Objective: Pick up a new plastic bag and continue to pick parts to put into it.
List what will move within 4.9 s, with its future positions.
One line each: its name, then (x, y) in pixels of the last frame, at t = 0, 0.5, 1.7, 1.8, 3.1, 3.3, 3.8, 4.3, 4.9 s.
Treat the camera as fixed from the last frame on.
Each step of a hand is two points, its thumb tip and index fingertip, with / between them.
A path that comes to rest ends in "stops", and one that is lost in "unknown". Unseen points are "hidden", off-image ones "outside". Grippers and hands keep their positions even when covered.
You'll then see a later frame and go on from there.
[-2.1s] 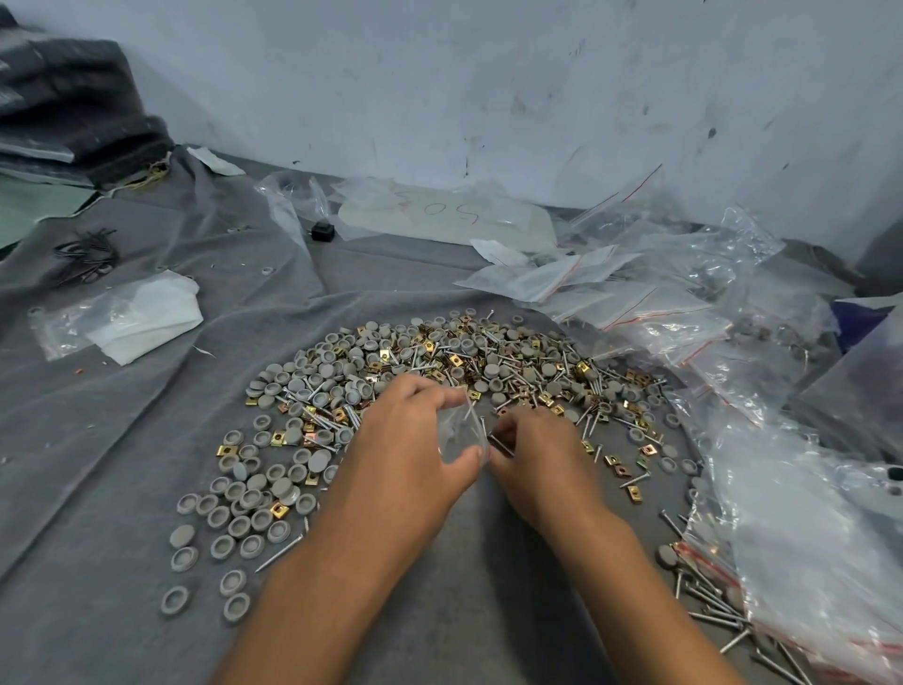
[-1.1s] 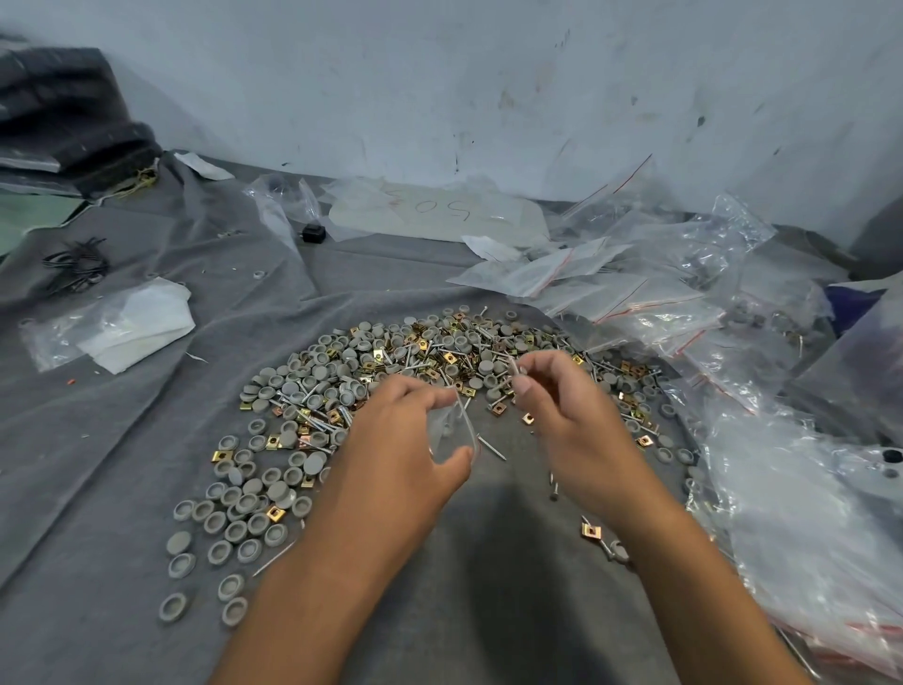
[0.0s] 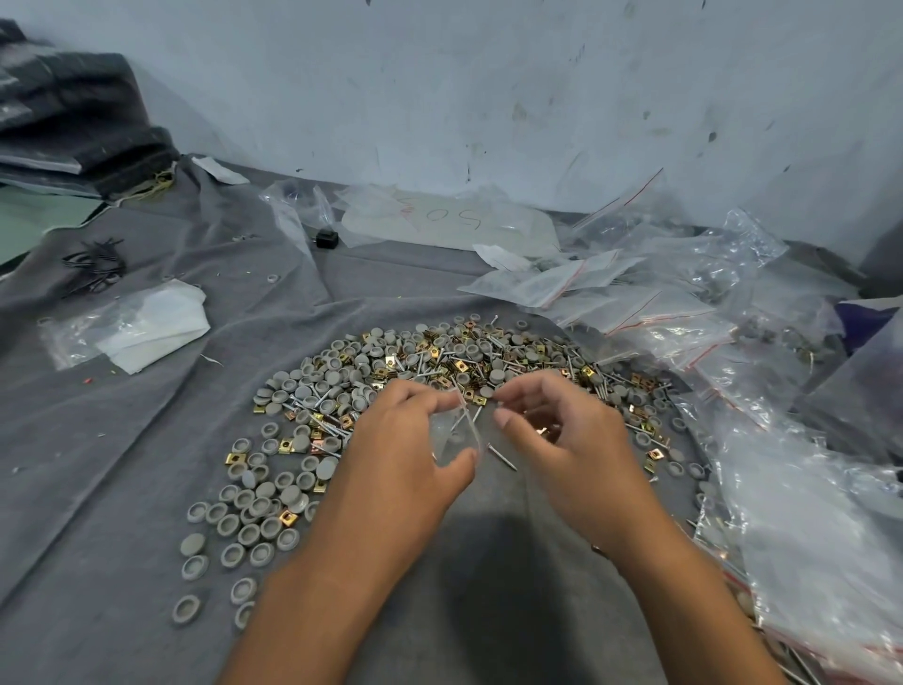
clear zip bag with red seal: (454, 435) (382, 384) (432, 413) (434, 411) (404, 400) (408, 398) (444, 414) (455, 431) (458, 429)
few brass square clips: hidden hidden hidden hidden hidden (492, 384) (514, 382) (477, 412) (484, 394)
left hand: (479, 439)/(467, 379) (395, 378)/(387, 345) (470, 416)/(451, 355) (472, 413)/(451, 355) (441, 406)/(418, 350) (444, 403)/(420, 347) (476, 423)/(461, 362) (484, 437)/(478, 378) (489, 440)/(477, 377)
right hand: (493, 412)/(496, 402) (470, 393)/(466, 380) (437, 390)/(425, 389) (437, 397)/(429, 378) (471, 394)/(466, 387) (486, 393)/(486, 382) (514, 399)/(498, 371) (472, 426)/(462, 395) (482, 408)/(490, 378)

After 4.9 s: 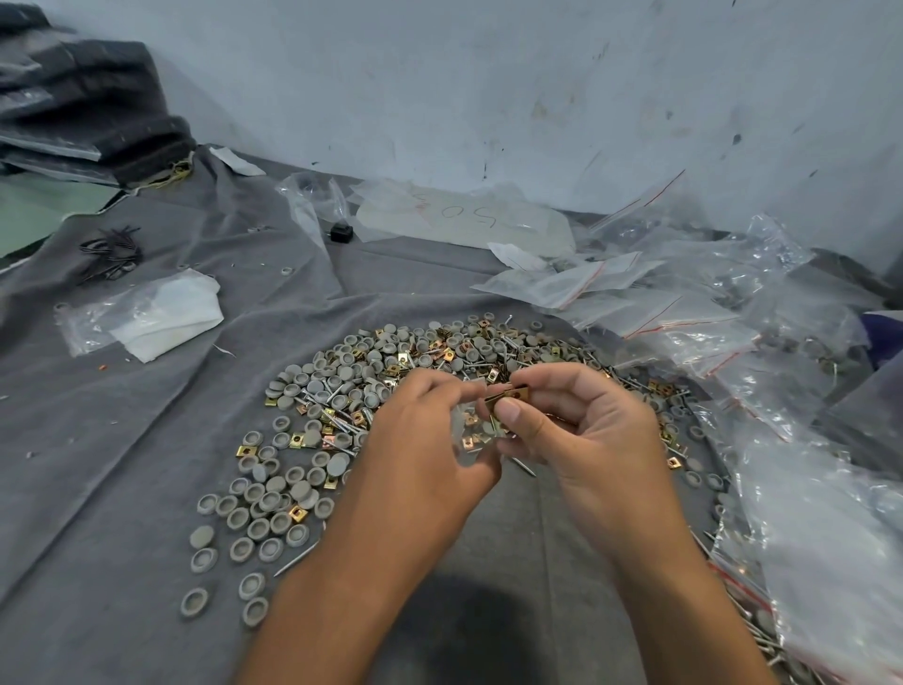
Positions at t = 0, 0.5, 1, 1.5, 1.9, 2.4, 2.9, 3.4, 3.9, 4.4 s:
clear zip bag with red seal: (474, 431) (473, 431) (465, 434) (472, 429) (427, 399) (425, 385) (422, 366) (474, 444) (483, 429) (515, 450)
few brass square clips: (505, 395) (507, 399) (486, 422) hidden hidden hidden hidden hidden hidden hidden
brass square clip: hidden hidden hidden hidden (507, 492) (510, 430) (525, 402) (481, 419) hidden hidden
left hand: (507, 443)/(496, 377) (503, 444)/(492, 378) (488, 441)/(492, 383) (501, 439)/(493, 376) (442, 401)/(441, 366) unknown
right hand: (504, 411)/(511, 380) (488, 411)/(505, 392) (475, 429)/(461, 402) (488, 413)/(495, 404) (501, 492)/(505, 475) (497, 436)/(486, 419) (517, 406)/(514, 391) (478, 426)/(483, 416) (528, 407)/(525, 409) (541, 408)/(566, 367)

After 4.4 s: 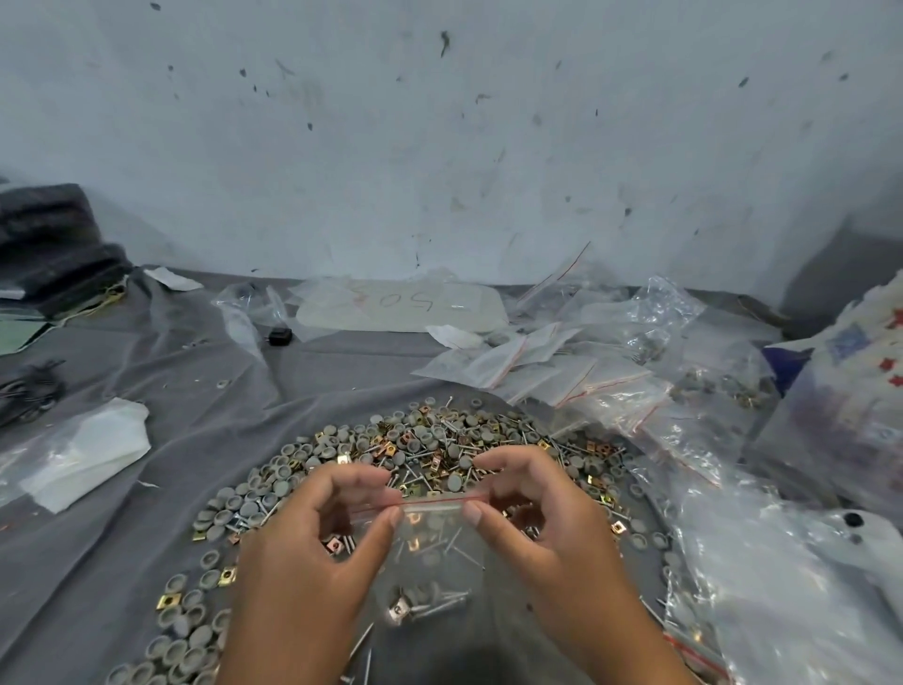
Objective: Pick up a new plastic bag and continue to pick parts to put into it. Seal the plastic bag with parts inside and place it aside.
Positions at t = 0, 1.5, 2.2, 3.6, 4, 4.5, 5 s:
clear zip bag with red seal: (432, 562) (432, 568) (442, 567) (447, 570) (447, 578) (449, 591) (466, 497)
left hand: (406, 526)/(397, 482) (446, 547)/(413, 505) (450, 550)/(420, 500) (460, 527)/(405, 492) (442, 526)/(406, 510) (452, 528)/(415, 509) (403, 488)/(385, 473)
right hand: (457, 509)/(472, 467) (442, 517)/(454, 483) (453, 521)/(470, 477) (452, 532)/(483, 480) (450, 544)/(457, 494) (459, 545)/(459, 513) (476, 432)/(478, 436)

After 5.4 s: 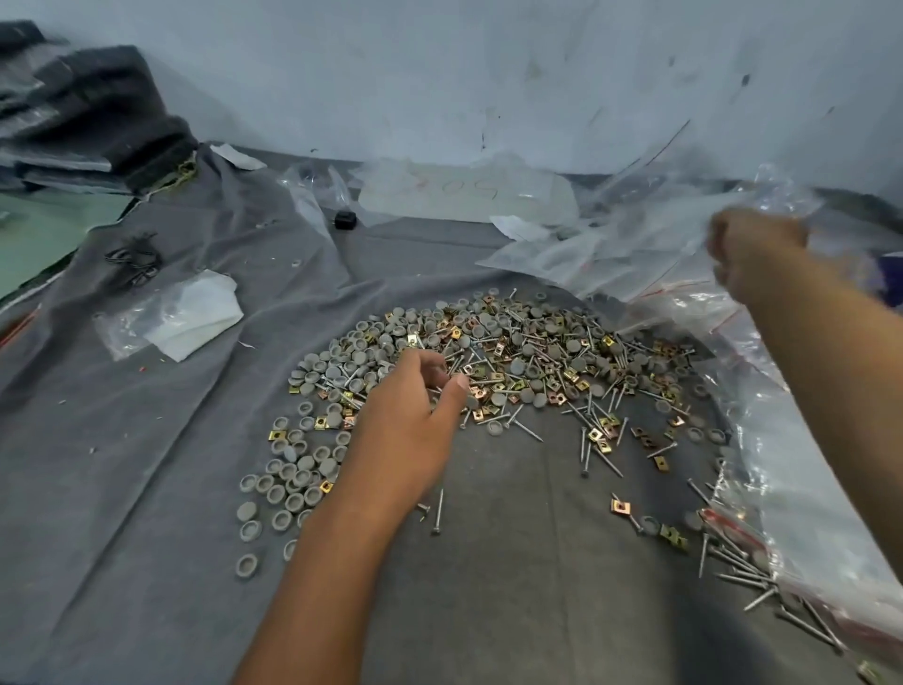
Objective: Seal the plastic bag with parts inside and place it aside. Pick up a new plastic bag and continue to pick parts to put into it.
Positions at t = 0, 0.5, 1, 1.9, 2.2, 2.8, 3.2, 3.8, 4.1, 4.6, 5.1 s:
clear zip bag with red seal: hidden hidden hidden (760, 426) (584, 363) (481, 356) (482, 394) (339, 298) (352, 359) (372, 350) (476, 425)
silver screw: hidden hidden hidden hidden hidden hidden hidden hidden hidden (461, 367) (480, 408)
left hand: (460, 370)/(446, 356) (478, 367)/(461, 353) (466, 357)/(452, 342) (581, 416)/(561, 384) (550, 393)/(553, 395) (458, 376)/(453, 373) (463, 406)/(439, 417) (301, 356)/(297, 368) (336, 361)/(348, 345) (341, 379)/(386, 356) (506, 440)/(491, 394)
right hand: (716, 215)/(729, 214) (516, 337)/(517, 306) (719, 425)/(736, 396) (775, 364)/(764, 374) (608, 324)/(598, 336) (486, 388)/(486, 389) (468, 435)/(473, 440) (493, 418)/(492, 408) (418, 372)/(419, 349) (465, 367)/(461, 365) (486, 424)/(484, 406)

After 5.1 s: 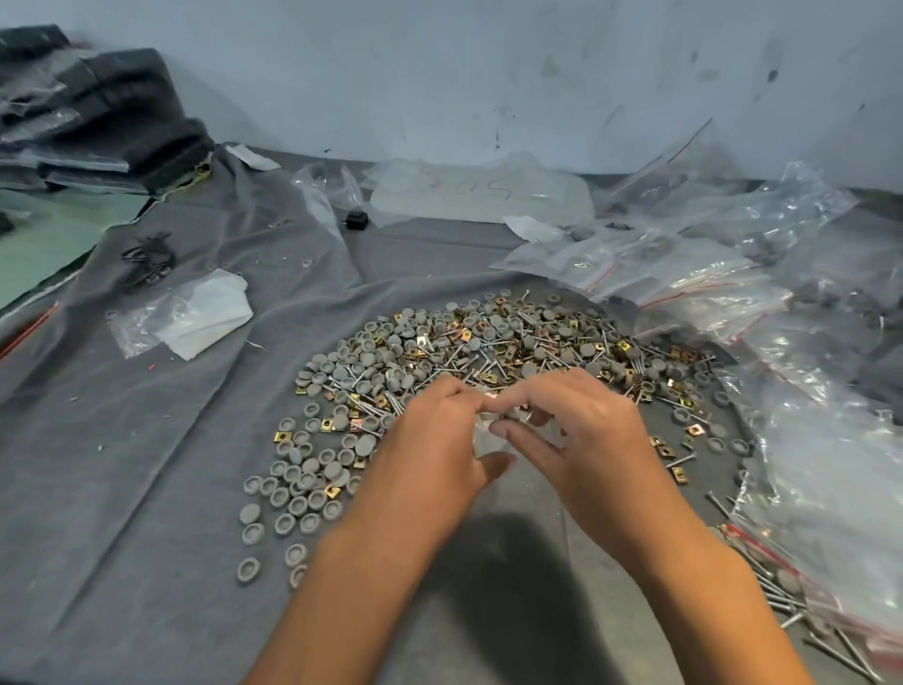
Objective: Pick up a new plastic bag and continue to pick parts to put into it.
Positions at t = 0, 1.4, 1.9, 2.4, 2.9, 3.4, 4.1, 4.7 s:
clear zip bag with red seal: (485, 432) (469, 417) (463, 425) (437, 408) (448, 412) (453, 417) (459, 424) (461, 421)
left hand: (516, 449)/(502, 400) (498, 430)/(475, 386) (486, 436)/(472, 392) (468, 419)/(441, 369) (476, 429)/(450, 377) (483, 438)/(458, 382) (485, 438)/(463, 389) (490, 440)/(467, 380)
right hand: (496, 433)/(494, 414) (536, 393)/(529, 384) (463, 417)/(469, 389) (507, 410)/(502, 399) (530, 406)/(507, 380) (513, 404)/(503, 402) (471, 389)/(468, 365) (497, 414)/(494, 391)

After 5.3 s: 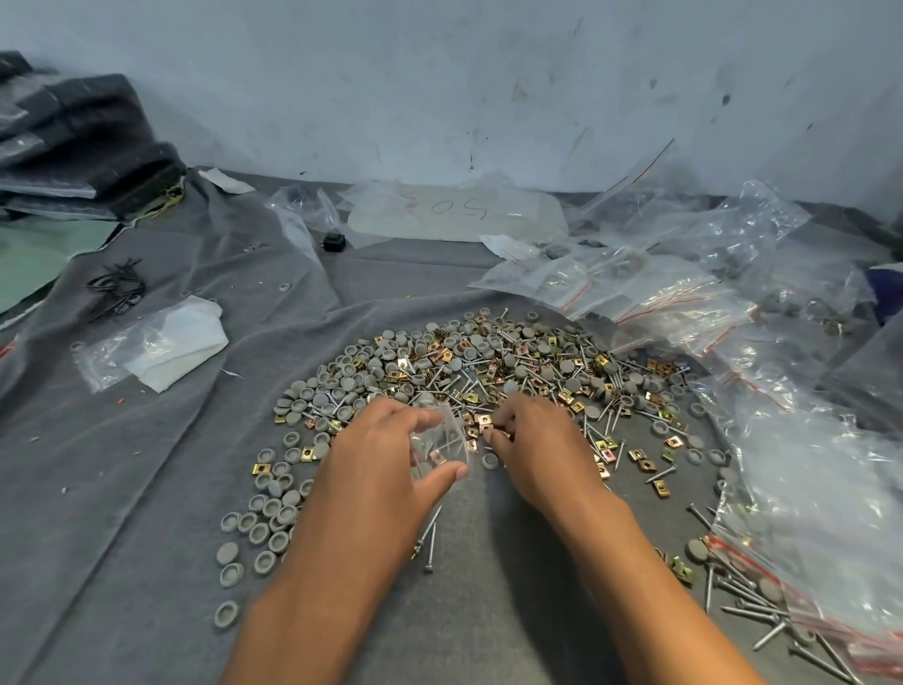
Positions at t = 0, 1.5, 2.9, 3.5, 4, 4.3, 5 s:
clear zip bag with red seal: (439, 442) (441, 420) (445, 444) (444, 442) (440, 441) (444, 433) (403, 394)
left hand: (473, 464)/(447, 403) (472, 436)/(464, 411) (465, 471)/(469, 418) (459, 451)/(455, 403) (456, 449)/(453, 401) (466, 448)/(454, 398) (424, 423)/(400, 357)
right hand: (486, 424)/(494, 414) (466, 413)/(474, 392) (461, 445)/(474, 442) (487, 428)/(483, 413) (485, 407)/(487, 409) (463, 404)/(459, 387) (498, 434)/(498, 421)

